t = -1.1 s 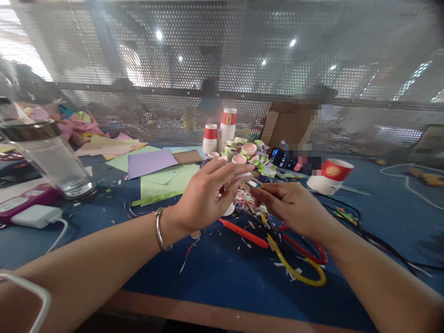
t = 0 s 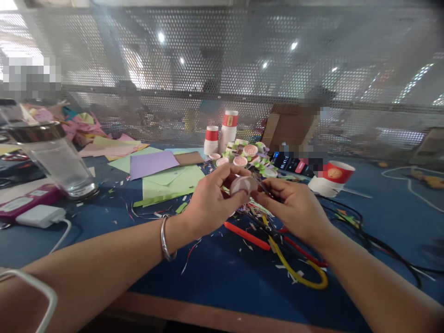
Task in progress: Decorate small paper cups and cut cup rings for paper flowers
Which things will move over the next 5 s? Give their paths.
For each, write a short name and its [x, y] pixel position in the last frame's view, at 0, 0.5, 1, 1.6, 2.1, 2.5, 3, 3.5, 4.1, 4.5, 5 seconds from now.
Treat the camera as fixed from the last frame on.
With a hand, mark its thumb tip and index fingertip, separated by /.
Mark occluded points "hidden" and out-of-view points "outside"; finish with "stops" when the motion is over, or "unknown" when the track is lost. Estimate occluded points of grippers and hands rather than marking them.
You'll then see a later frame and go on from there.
small white round paper cup piece: [242, 186] [240, 188] [236, 181] [245, 186] [245, 186] [245, 189] [234, 175] [239, 181] [239, 183] [236, 181] [236, 182]
small metal snips: [264, 188] [265, 189] [259, 184] [270, 183] [267, 185] [264, 186] [254, 184] [256, 187] stops
left hand: [247, 195]/[249, 179] [249, 188]/[247, 180] [244, 189]/[242, 173] [241, 191]/[249, 173] [254, 208]/[258, 167] [254, 210]/[255, 177] [239, 194]/[241, 167] [243, 198]/[246, 172] [243, 200]/[247, 174] [248, 202]/[242, 176] [241, 199]/[242, 174]
right hand: [249, 194]/[252, 197] [251, 197]/[252, 198] [253, 190]/[257, 202] [258, 185]/[259, 192] [251, 191]/[255, 198] [250, 191]/[257, 199] [250, 188]/[255, 203] [250, 193]/[253, 207] [252, 192]/[256, 210] [249, 194]/[256, 214] [250, 194]/[263, 213]

